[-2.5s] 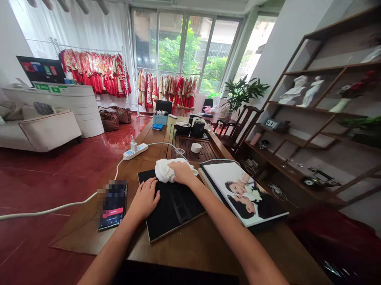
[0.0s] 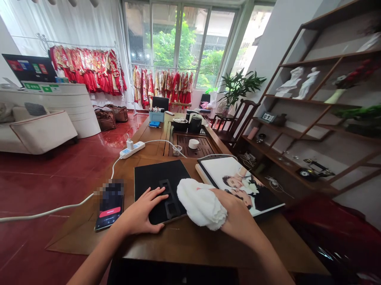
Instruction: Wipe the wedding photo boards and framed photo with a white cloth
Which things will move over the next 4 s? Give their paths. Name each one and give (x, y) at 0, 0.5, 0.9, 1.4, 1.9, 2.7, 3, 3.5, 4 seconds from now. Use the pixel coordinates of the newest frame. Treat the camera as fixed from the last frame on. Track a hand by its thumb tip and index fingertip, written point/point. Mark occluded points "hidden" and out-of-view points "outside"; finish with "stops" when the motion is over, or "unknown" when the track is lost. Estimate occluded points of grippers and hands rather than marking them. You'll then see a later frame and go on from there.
white cloth: (201, 203) (191, 175) (184, 176) (188, 180) (192, 177) (178, 172) (182, 186) (198, 218) (168, 167)
black photo board: (163, 190) (167, 192) (168, 192) (170, 193) stops
left hand: (160, 226)/(170, 197) (159, 227)/(170, 198) (162, 228)/(169, 194) (163, 230)/(169, 194) (165, 226)/(169, 192) (157, 186)/(159, 177) stops
right hand: (211, 213)/(200, 195) (199, 175)/(199, 166) (190, 170)/(188, 167) (194, 176)/(193, 171) (198, 176)/(199, 168) (187, 178)/(178, 172) (193, 193)/(183, 188) (212, 219)/(199, 217) (176, 171)/(168, 163)

